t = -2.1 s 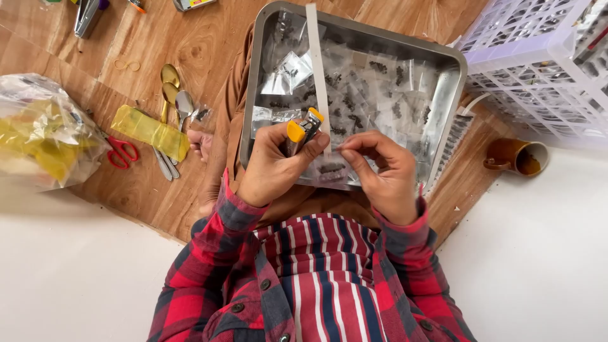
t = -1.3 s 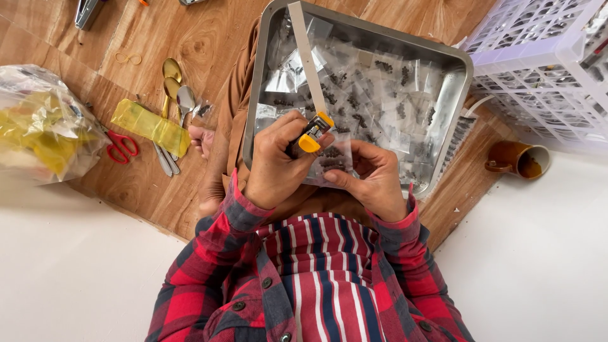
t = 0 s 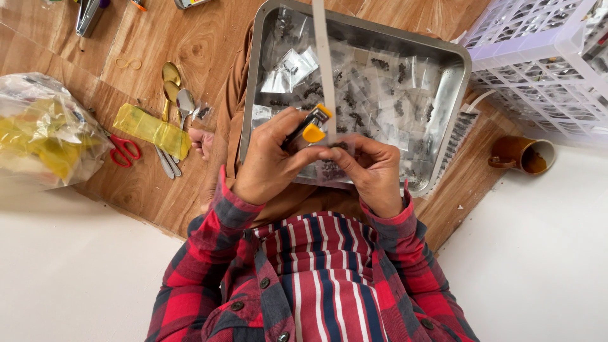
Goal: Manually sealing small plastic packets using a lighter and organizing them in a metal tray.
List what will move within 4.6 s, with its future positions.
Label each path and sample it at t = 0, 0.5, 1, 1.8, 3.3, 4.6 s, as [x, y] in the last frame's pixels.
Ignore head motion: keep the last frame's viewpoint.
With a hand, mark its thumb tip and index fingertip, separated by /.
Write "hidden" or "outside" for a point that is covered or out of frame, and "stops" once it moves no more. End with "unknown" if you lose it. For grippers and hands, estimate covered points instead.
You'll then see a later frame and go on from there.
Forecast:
yellow and black stapler: [309, 128] [318, 149] [318, 153] [289, 165] [296, 131] [297, 133]
cardboard strip with attached packets: [328, 90] [322, 105] [321, 119] [296, 148] [307, 94] [330, 102]
small clear packet of dark pieces: hidden hidden hidden [405, 75] [326, 149] [335, 148]
left hand: [328, 147]/[318, 123] [322, 155]/[324, 131] [322, 160]/[322, 146] [329, 187]/[321, 171] [314, 132]/[308, 142] [315, 135]/[310, 136]
right hand: [324, 147]/[327, 149] [333, 148]/[334, 142] [325, 159]/[334, 143] [394, 77]/[417, 76] [312, 169]/[321, 148] [322, 151]/[326, 145]

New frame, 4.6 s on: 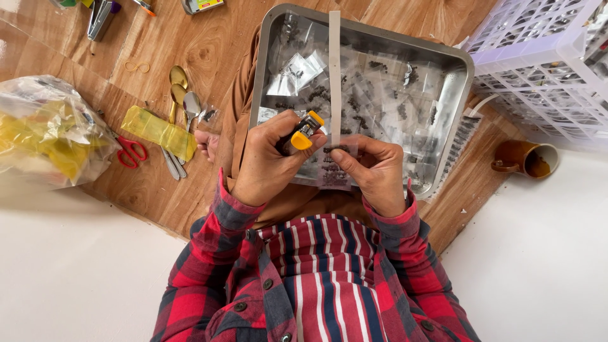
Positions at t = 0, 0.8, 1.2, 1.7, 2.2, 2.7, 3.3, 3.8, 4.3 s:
yellow and black stapler: [303, 133] [320, 153] [319, 155] [286, 144] [294, 181] [312, 129] [304, 134] [311, 139] [309, 134]
cardboard strip with attached packets: [335, 103] [325, 127] [326, 135] [301, 112] [331, 182] [336, 123] [318, 114] [326, 118] [328, 128]
small clear packet of dark pieces: hidden hidden hidden hidden [422, 72] [339, 156] [327, 153] [330, 152] [332, 152]
left hand: [321, 135]/[316, 136] [327, 159]/[327, 142] [326, 161]/[325, 148] [330, 156]/[311, 157] [334, 216]/[323, 211] [335, 137]/[322, 150] [322, 141]/[308, 150] [323, 144]/[310, 151] [328, 145]/[317, 139]
right hand: [327, 151]/[331, 145] [324, 163]/[329, 142] [331, 162]/[336, 143] [402, 92]/[433, 78] [428, 75]/[425, 70] [347, 149]/[355, 141] [312, 172]/[317, 153] [318, 156]/[319, 155] [322, 156]/[323, 157]

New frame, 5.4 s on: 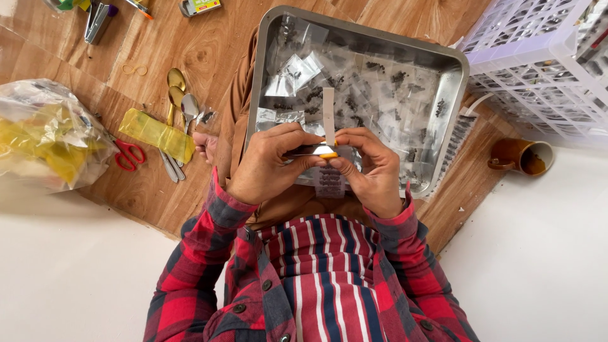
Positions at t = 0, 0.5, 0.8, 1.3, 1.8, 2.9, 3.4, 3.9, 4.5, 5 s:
yellow and black stapler: [316, 150] [296, 113] [332, 134] [349, 135] [349, 136] [304, 132] [320, 130] [323, 133] [311, 148] [305, 142]
cardboard strip with attached packets: [330, 138] [345, 121] [344, 111] [348, 108] [348, 108] [348, 108] [348, 108] [350, 131] [345, 130] [332, 127]
small clear packet of dark pieces: hidden hidden hidden hidden hidden hidden [364, 127] [361, 126] [345, 149] [339, 148]
left hand: [325, 159]/[322, 145] [299, 122]/[302, 105] [337, 146]/[339, 124] [339, 149]/[347, 131] [351, 148]/[353, 121] [323, 136]/[314, 120] [344, 146]/[327, 119] [344, 151]/[345, 123] [342, 156]/[343, 139] [334, 134]/[333, 135]
right hand: [329, 158]/[335, 139] [343, 133]/[363, 105] [337, 137]/[344, 112] [358, 134]/[361, 102] [351, 133]/[352, 104] [356, 141]/[382, 115] [354, 118]/[354, 115] [358, 129]/[365, 120] [350, 142]/[355, 137] [328, 159]/[337, 137]

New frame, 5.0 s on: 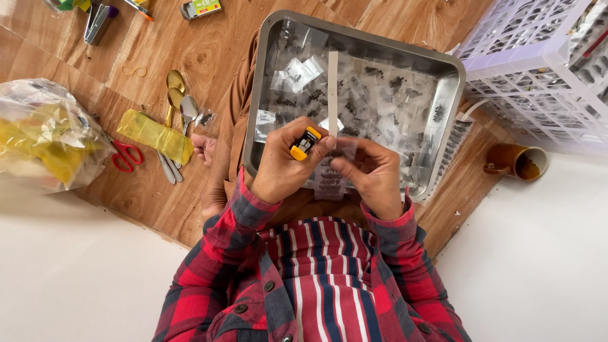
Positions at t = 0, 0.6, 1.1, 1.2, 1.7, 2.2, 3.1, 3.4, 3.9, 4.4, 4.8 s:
yellow and black stapler: [305, 143] [300, 146] [302, 150] [302, 149] [303, 148] [304, 140] [314, 151] [314, 149] [281, 131] [277, 132] [297, 133]
cardboard strip with attached packets: [333, 128] [329, 127] [331, 133] [329, 132] [329, 131] [331, 131] [330, 140] [331, 140] [302, 129] [295, 128] [312, 137]
small clear packet of dark pieces: hidden hidden hidden hidden hidden hidden hidden hidden hidden [358, 99] [323, 156]
left hand: [333, 136]/[332, 138] [324, 135]/[326, 135] [332, 144]/[327, 139] [329, 140]/[327, 140] [327, 140]/[323, 142] [332, 153]/[326, 116] [324, 162]/[326, 141] [325, 159]/[327, 141] [315, 142]/[300, 140] [306, 133]/[299, 138] [320, 138]/[304, 157]
right hand: [327, 161]/[336, 140] [321, 165]/[330, 147] [326, 151]/[325, 149] [325, 153]/[324, 150] [320, 155]/[322, 152] [320, 154]/[321, 151] [324, 163]/[335, 139] [326, 157]/[335, 137] [337, 117]/[355, 103] [371, 100]/[364, 93] [331, 155]/[330, 149]

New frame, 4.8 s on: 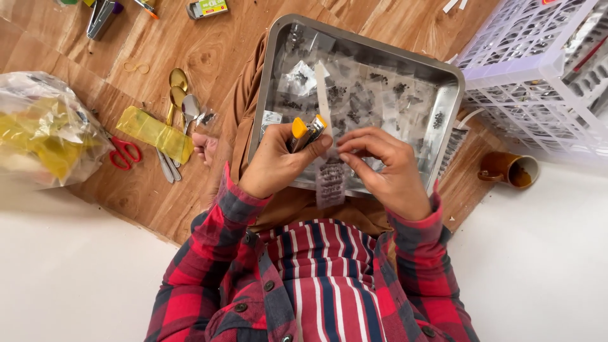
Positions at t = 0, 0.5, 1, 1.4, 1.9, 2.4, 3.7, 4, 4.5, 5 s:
yellow and black stapler: [307, 132] [306, 135] [310, 138] [312, 136] [322, 148] [318, 146] [312, 132] [311, 135] stops
cardboard strip with attached packets: [328, 134] [331, 129] [336, 131] [343, 132] [334, 138] [331, 138] [330, 144] stops
small clear packet of dark pieces: [333, 155] [335, 149] [341, 148] [343, 147] hidden hidden hidden hidden hidden hidden
left hand: [329, 138]/[313, 156] [329, 133]/[319, 148] [335, 135]/[326, 151] [322, 153]/[322, 114] [328, 160]/[333, 135] [326, 155]/[328, 139] [333, 141]/[317, 156] [327, 142]/[316, 152] [328, 143]/[316, 151] [331, 146]/[321, 150]
right hand: [340, 154]/[339, 148] [323, 160]/[329, 147] [330, 148]/[332, 145] [339, 145]/[340, 143] [334, 151]/[336, 147] [330, 154]/[336, 137] [336, 152]/[344, 144] [322, 171]/[329, 151] [321, 166]/[327, 151] [324, 156]/[325, 154]

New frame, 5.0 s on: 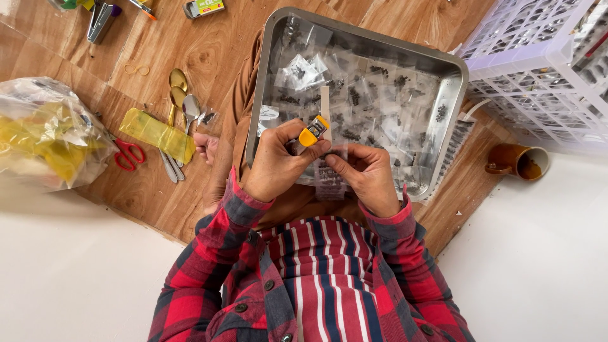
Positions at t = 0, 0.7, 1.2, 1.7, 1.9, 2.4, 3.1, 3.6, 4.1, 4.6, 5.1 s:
yellow and black stapler: [311, 134] [307, 142] [317, 150] [310, 126] [313, 140] [301, 149] [297, 131] [300, 133] [307, 139] [300, 132] [314, 152]
cardboard strip with attached packets: [328, 143] [332, 142] [329, 145] [330, 140] [346, 139] [328, 155] [320, 145] [322, 147] [325, 153] [328, 149] [329, 161]
small clear packet of dark pieces: [333, 152] [338, 152] [336, 150] [334, 148] [347, 148] hidden hidden hidden hidden hidden hidden
small clear packet of dark pieces: hidden hidden hidden hidden hidden hidden [355, 159] [327, 151] [328, 153] [331, 151] hidden
left hand: [327, 143]/[317, 147] [317, 157]/[317, 123] [324, 162]/[324, 142] [326, 145]/[319, 123] [344, 167]/[333, 144] [332, 156]/[325, 158] [319, 132]/[311, 147] [327, 138]/[310, 154] [323, 141]/[308, 154] [307, 142]/[307, 108] [322, 162]/[322, 142]
right hand: [320, 154]/[321, 151] [326, 154]/[327, 150] [322, 167]/[332, 134] [327, 154]/[333, 135] [342, 155]/[351, 136] [357, 106]/[379, 93] [360, 155]/[364, 137] [321, 168]/[330, 128] [319, 158]/[319, 154] [327, 154]/[326, 155] [323, 158]/[325, 151]

